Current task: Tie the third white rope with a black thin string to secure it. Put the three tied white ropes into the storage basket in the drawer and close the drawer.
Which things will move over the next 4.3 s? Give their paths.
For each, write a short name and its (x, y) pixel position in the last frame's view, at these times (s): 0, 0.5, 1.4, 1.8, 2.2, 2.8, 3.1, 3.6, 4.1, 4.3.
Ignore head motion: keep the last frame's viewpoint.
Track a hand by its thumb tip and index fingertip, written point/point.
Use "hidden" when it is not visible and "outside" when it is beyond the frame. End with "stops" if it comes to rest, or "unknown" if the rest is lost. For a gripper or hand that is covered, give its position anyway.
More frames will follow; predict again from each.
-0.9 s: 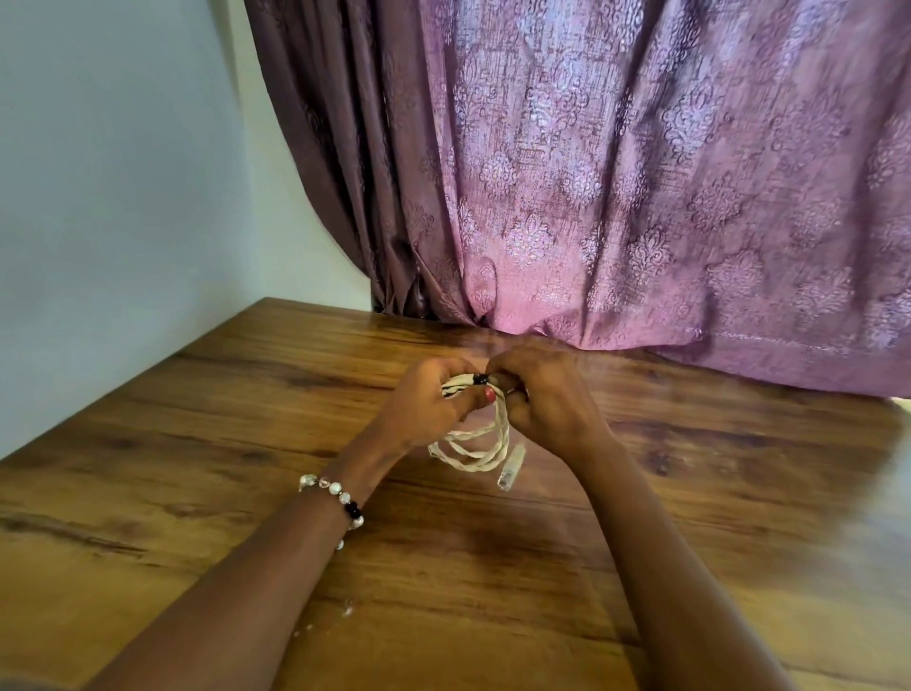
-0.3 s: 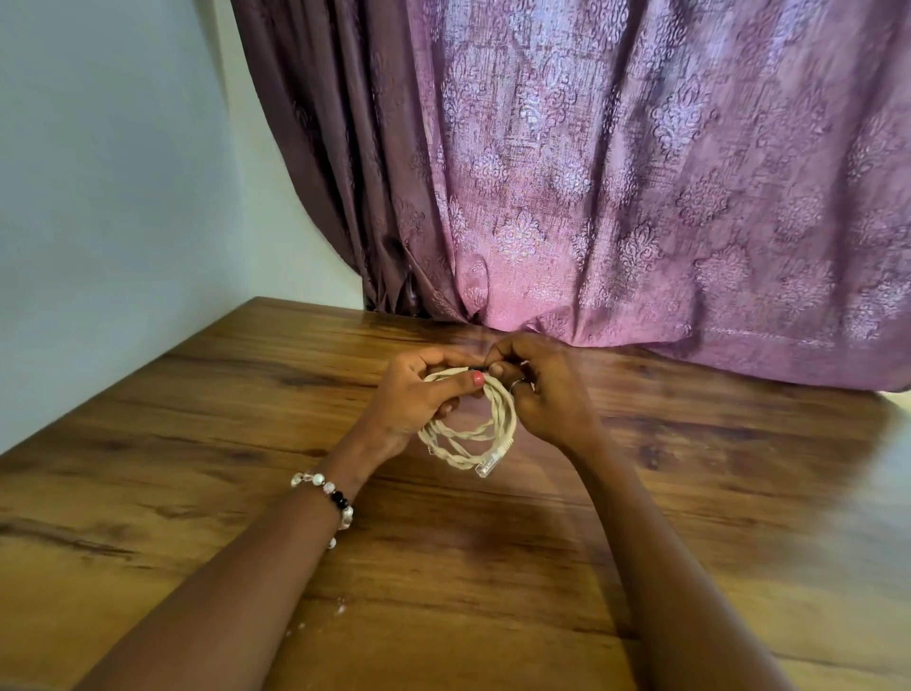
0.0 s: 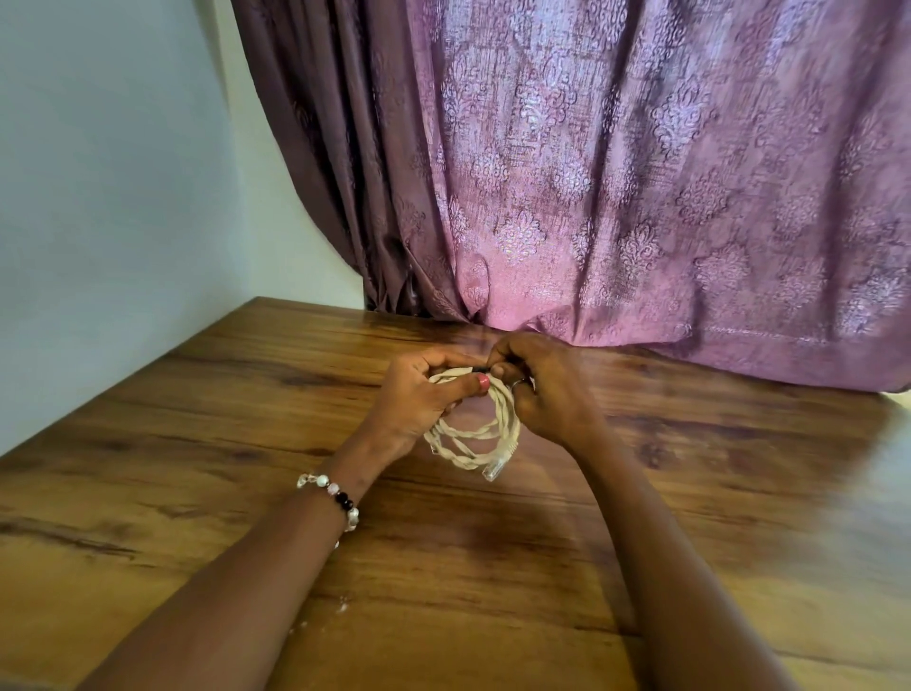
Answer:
coiled white rope with black tie: (473, 420) (475, 422) (476, 422) (480, 411) (494, 409) (898, 582) outside outside outside outside
left hand: (486, 383)/(486, 359) (490, 390)/(486, 365) (492, 391)/(485, 369) (487, 380)/(481, 356) (476, 379)/(481, 357) (854, 565)/(820, 564) outside outside outside outside
right hand: (506, 370)/(499, 369) (495, 371)/(487, 365) (500, 370)/(487, 368) (508, 352)/(492, 338) (518, 403)/(521, 377) outside outside outside outside outside

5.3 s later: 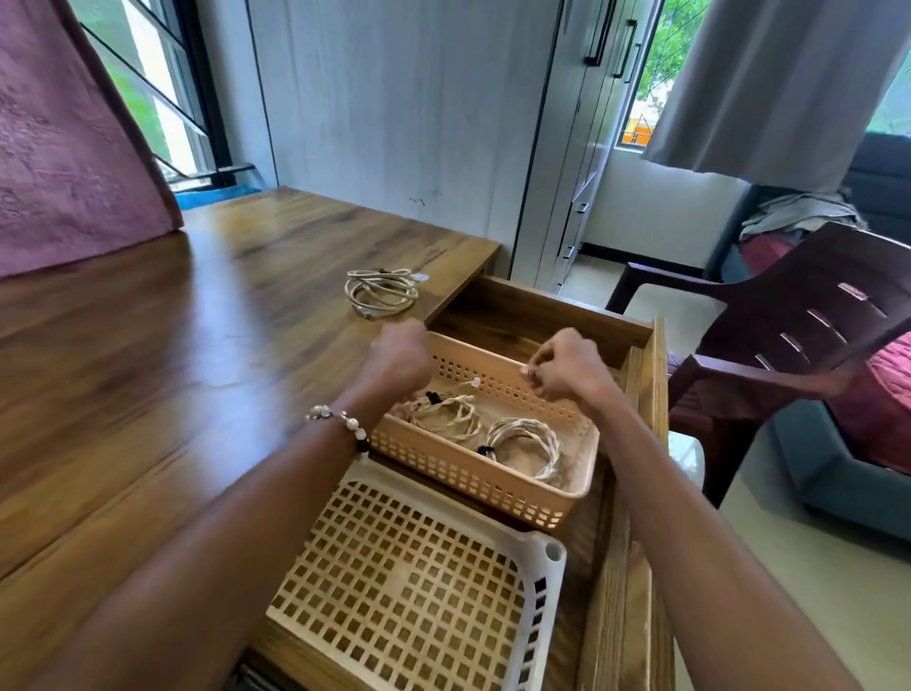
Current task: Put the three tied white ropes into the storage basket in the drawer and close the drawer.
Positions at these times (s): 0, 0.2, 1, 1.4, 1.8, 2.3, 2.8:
coiled white rope with black tie: (382, 291) (393, 289) (386, 309) (387, 517) (387, 590) (390, 600) (390, 600)
wooden drawer: (463, 492) (463, 492) (463, 492) (463, 492) (463, 492) (466, 508) (408, 475)
left hand: (429, 358)/(423, 360) (372, 273)/(377, 280) (369, 295)/(368, 301) (374, 497)/(353, 494) (357, 551)/(340, 519) (387, 503)/(384, 497) (362, 458)/(357, 436)
right hand: (523, 373)/(526, 372) (470, 301)/(468, 304) (416, 278)/(419, 294) (426, 494)/(434, 471) (424, 558)/(430, 560) (615, 500)/(655, 463) (540, 467)/(555, 442)

